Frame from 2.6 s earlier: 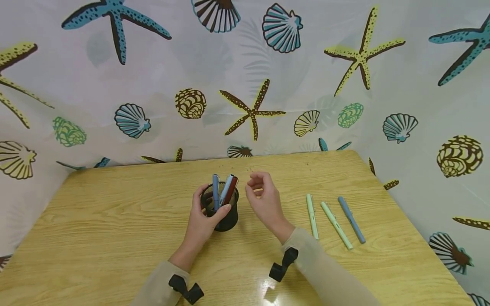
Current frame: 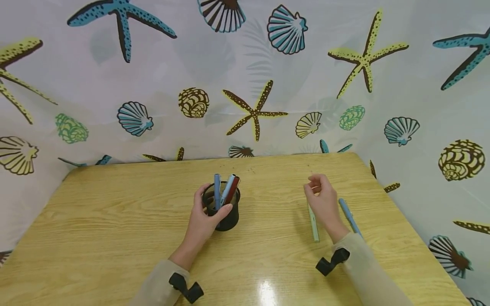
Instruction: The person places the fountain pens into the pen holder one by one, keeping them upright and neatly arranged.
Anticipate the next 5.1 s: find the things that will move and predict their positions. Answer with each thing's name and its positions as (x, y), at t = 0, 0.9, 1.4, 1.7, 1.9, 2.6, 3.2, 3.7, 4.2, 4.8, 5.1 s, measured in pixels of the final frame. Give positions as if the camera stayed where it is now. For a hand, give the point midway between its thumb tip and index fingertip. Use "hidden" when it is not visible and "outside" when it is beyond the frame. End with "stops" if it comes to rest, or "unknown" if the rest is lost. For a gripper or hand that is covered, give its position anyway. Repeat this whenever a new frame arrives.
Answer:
pale green fountain pen: (313, 219) (313, 219) (313, 219) (313, 219) (313, 219) (313, 218) (313, 219) (314, 214) (313, 210) (311, 205) (309, 202)
right hand: (288, 179) (293, 187) (293, 193) (293, 196) (293, 198) (291, 205) (292, 205) (291, 201) (291, 197) (289, 191) (286, 188)

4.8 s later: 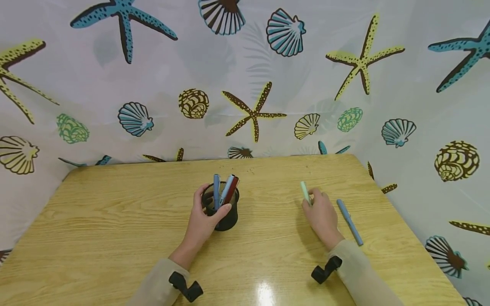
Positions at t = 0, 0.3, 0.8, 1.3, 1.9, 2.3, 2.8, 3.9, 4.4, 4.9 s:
pale green fountain pen: (309, 205) (307, 202) (299, 202) (292, 202) (283, 200) (276, 198) (266, 193) (254, 179) (247, 175) (242, 174)
right hand: (288, 192) (284, 188) (278, 188) (272, 187) (264, 186) (258, 185) (250, 181) (241, 171) (236, 167) (232, 166)

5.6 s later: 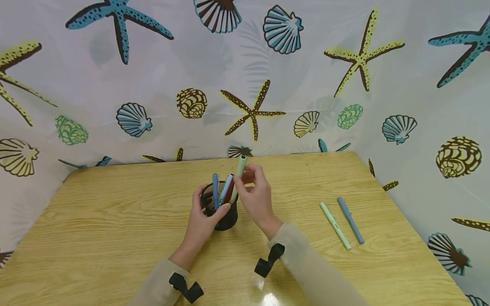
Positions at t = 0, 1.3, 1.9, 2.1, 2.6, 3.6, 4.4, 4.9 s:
pale green fountain pen: (237, 179) (229, 202) stops
right hand: (227, 172) (230, 176) (240, 177) (242, 176) (250, 179) (272, 183) (283, 188) (292, 191)

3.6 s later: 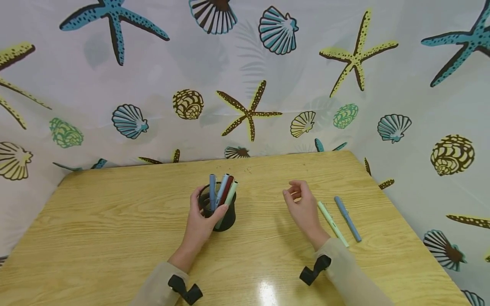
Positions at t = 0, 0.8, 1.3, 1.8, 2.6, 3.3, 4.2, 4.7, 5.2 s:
pale green fountain pen: (333, 224) (333, 224) (333, 224) (333, 224) (333, 224) (332, 223) (330, 222) (324, 218) (314, 213)
right hand: (269, 183) (281, 188) (290, 191) (299, 193) (304, 203) (303, 206) (302, 203) (297, 198) (288, 195)

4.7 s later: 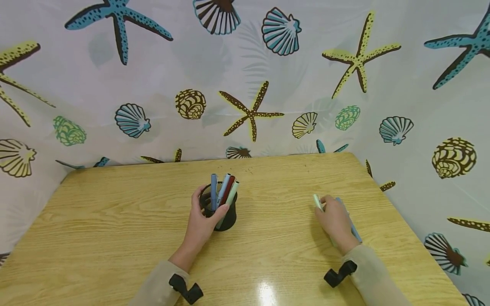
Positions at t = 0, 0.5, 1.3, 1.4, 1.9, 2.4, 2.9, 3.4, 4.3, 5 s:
pale green fountain pen: (325, 218) (315, 214) (299, 211) (295, 210) (280, 208) (274, 208) (268, 202) (260, 193) (248, 180) (239, 175)
right hand: (298, 199) (289, 196) (273, 194) (271, 194) (257, 191) (251, 188) (248, 184) (243, 176) (234, 166) (228, 164)

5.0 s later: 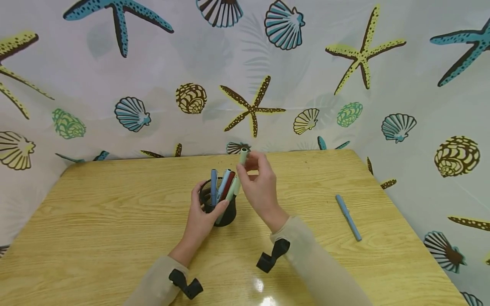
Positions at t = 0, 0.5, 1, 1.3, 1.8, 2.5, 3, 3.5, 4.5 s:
pale green fountain pen: (240, 172) (238, 175) (235, 185) (233, 190) (231, 196) stops
right hand: (229, 160) (229, 162) (228, 170) (227, 177) (229, 178) (240, 178) (251, 178) (261, 179) (279, 182)

